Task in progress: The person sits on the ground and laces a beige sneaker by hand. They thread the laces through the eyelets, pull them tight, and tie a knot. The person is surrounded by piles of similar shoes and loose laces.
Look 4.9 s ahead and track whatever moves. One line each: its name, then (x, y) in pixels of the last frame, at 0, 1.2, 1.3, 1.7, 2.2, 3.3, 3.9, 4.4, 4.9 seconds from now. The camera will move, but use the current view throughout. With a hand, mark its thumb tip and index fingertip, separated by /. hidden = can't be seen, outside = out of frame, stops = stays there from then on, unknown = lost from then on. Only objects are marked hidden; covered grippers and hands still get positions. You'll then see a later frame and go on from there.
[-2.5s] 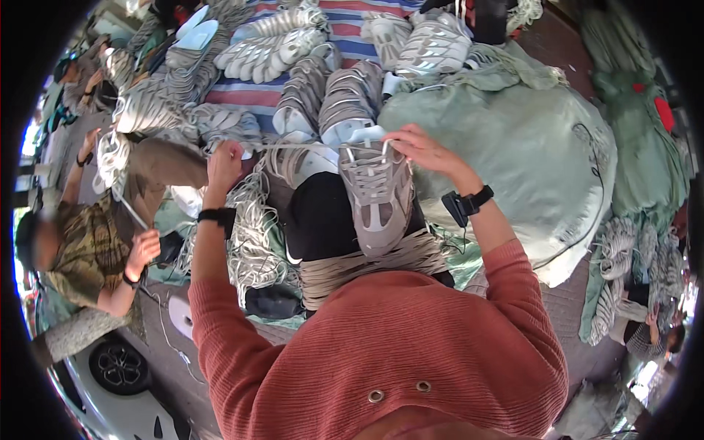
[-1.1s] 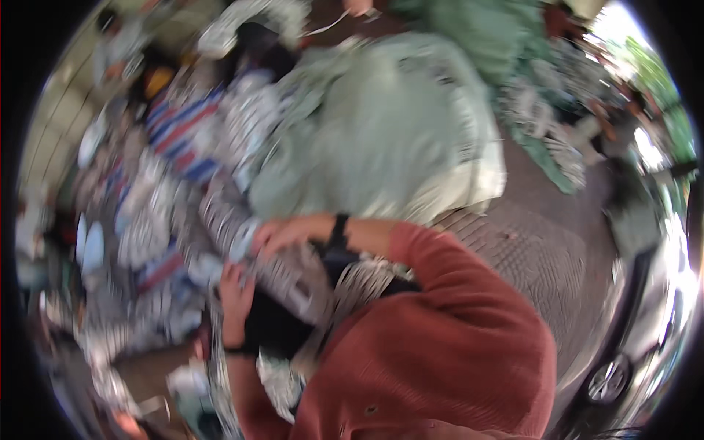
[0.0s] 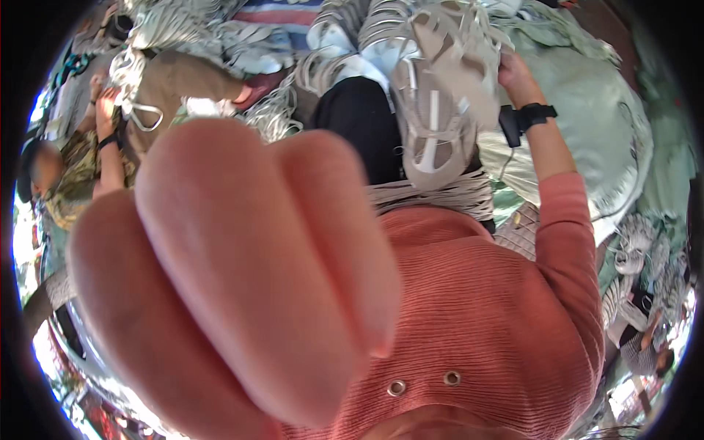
beige sneaker upper: (468, 60) (602, 106) (586, 96) (445, 93) hidden hidden hidden hidden hidden
beige sneaker upper with white stripe: (432, 119) outside outside (375, 25) (414, 107) (414, 110) (449, 129) stops
long flat beige shoelace: hidden hidden hidden hidden hidden hidden (412, 94) (425, 73) (432, 110)
left hand: outside outside/(282, 7) outside/(246, 15) outside (414, 57)/(369, 30) (399, 205)/(401, 199) (269, 123)/(265, 132) (195, 113)/(195, 123) (411, 86)/(406, 86)
right hand: (477, 29)/(467, 26) (604, 63)/(596, 48) (596, 62)/(588, 46) (462, 24)/(450, 14) (447, 25)/(429, 24) (424, 50)/(411, 43) (584, 98)/(577, 112) (655, 129)/(655, 131) (440, 85)/(429, 80)

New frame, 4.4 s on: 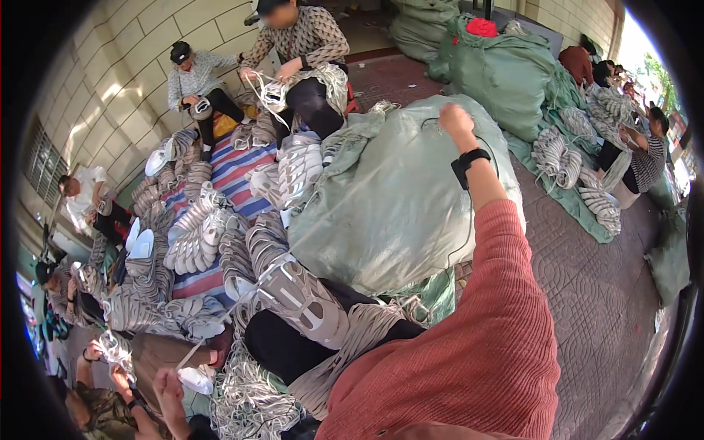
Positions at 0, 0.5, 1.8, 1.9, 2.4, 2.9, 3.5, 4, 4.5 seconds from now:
long flat beige shoelace: (255, 293) (288, 303) (303, 308) (303, 308) (305, 308) (303, 310) (303, 309) (302, 309) (297, 306)
left hand: (176, 371)/(179, 377) (267, 300)/(267, 301) (295, 311)/(281, 311) (296, 311)/(281, 311) (297, 311)/(282, 310) (295, 313)/(286, 310) stops
right hand: (429, 108)/(432, 108) (275, 289)/(273, 289) (307, 296)/(305, 294) (308, 296)/(304, 294) (308, 297)/(306, 295) (308, 301)/(306, 299) (307, 300)/(305, 296) (306, 298)/(305, 298) (302, 308)/(300, 302)

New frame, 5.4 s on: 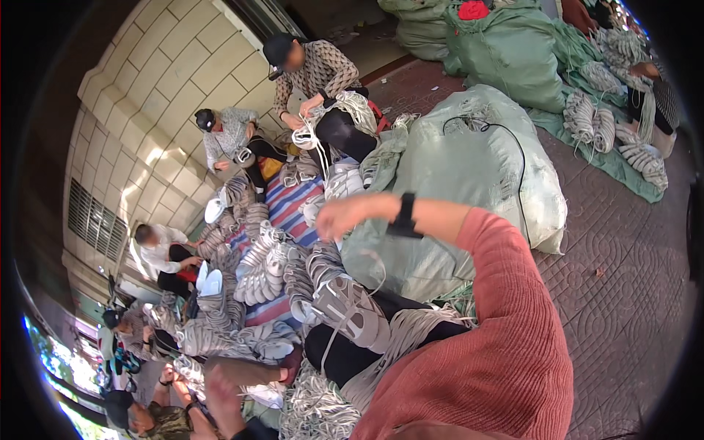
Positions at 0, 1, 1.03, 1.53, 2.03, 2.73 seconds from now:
long flat beige shoelace: (347, 310) (324, 334) (323, 334) (322, 333) (316, 330) (305, 315)
left hand: (213, 364)/(215, 363) (291, 310)/(295, 303) (293, 311)/(297, 303) (263, 337)/(266, 336) (265, 316)/(270, 310) (267, 293)/(276, 293)
right hand: (336, 235)/(330, 233) (305, 318)/(299, 315) (305, 321)/(299, 316) (272, 271)/(275, 274) (253, 265)/(250, 267) (262, 289)/(262, 290)

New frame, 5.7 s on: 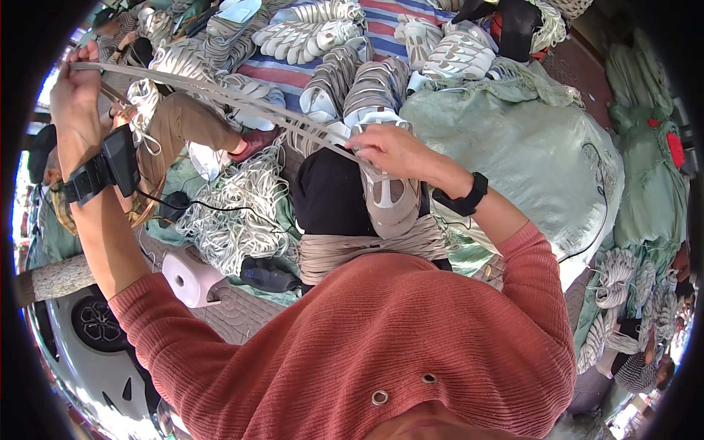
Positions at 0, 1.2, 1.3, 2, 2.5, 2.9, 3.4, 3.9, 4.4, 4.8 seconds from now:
long flat beige shoelace: (253, 108) (392, 171) (392, 169) (368, 179) (366, 179) (369, 178) (369, 178) (354, 183) (372, 177) (372, 177)
right hand: (357, 156)/(353, 152) (631, 226)/(626, 218) (628, 214)/(621, 206) (355, 166)/(357, 167) (350, 153)/(363, 161) (371, 165)/(366, 164) (372, 173)/(365, 171) (358, 171)/(355, 170) (373, 174)/(369, 170) (376, 171)/(370, 167)

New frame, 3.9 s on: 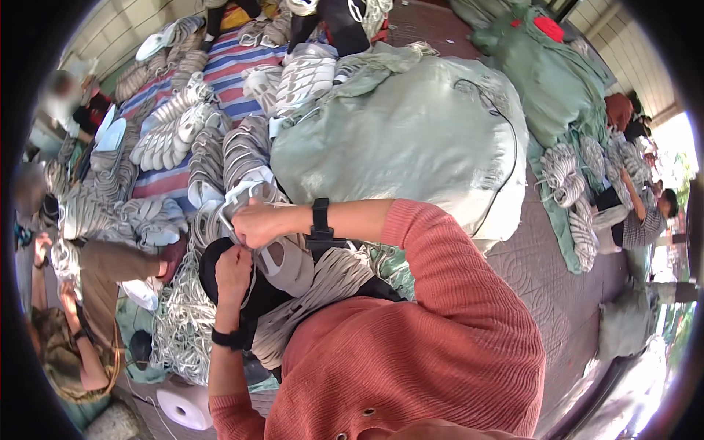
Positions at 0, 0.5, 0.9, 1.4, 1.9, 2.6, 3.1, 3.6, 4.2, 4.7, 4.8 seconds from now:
beige sneaker upper with white stripe: (275, 244) (271, 245) (272, 243) (274, 243) (272, 242) (266, 243) (271, 241) (259, 240) stops
long flat beige shoelace: (256, 251) (266, 239) (268, 238) (268, 238) (266, 238) (258, 233) (259, 230) (286, 212) (268, 233) (264, 226) (267, 222)
left hand: (246, 249)/(248, 257) (259, 252)/(260, 257) (265, 253)/(264, 256) (267, 252)/(269, 255) (257, 247)/(265, 252) (263, 248)/(257, 234) (256, 243)/(249, 235) (243, 250)/(231, 234) (257, 265)/(253, 260) (229, 250)/(226, 245) (239, 251)/(235, 243)
right hand: (255, 239)/(253, 239) (266, 235)/(261, 233) (267, 231)/(261, 230) (264, 230)/(262, 227) (264, 233)/(257, 233) (248, 216)/(248, 215) (256, 230)/(259, 226) (291, 79)/(286, 78) (261, 228)/(256, 219) (257, 115)/(252, 127) (278, 79)/(268, 88)

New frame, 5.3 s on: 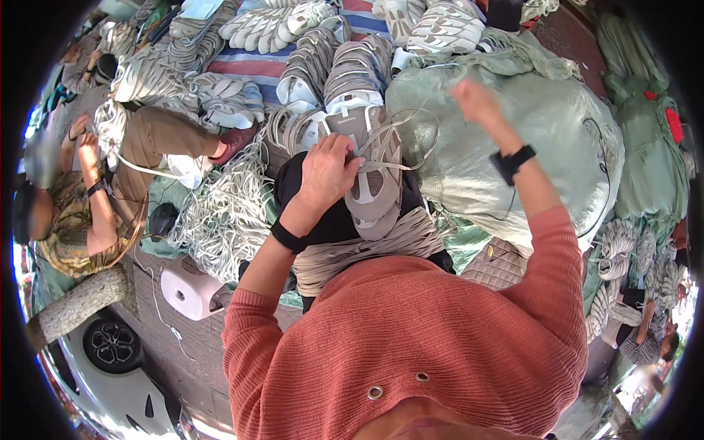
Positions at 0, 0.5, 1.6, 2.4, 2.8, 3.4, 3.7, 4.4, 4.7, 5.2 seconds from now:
long flat beige shoelace: (385, 159) (381, 155) (372, 169) (369, 177) (372, 171) (377, 176) (377, 173) (292, 169) (305, 169) (365, 174)
left hand: (354, 161)/(349, 152) (357, 153)/(355, 150) (319, 146)/(314, 142) (360, 175)/(364, 163) (364, 169)/(368, 157) (362, 164)/(372, 161) (368, 165)/(374, 165) unknown
right hand: (445, 86)/(455, 97) (453, 123)/(458, 131) (490, 157)/(485, 145) (382, 173)/(380, 172) (387, 169)/(389, 168) (383, 167)/(390, 145) (387, 176)/(384, 161) (390, 168)/(386, 161) (391, 167)/(382, 158) (396, 165)/(383, 158)

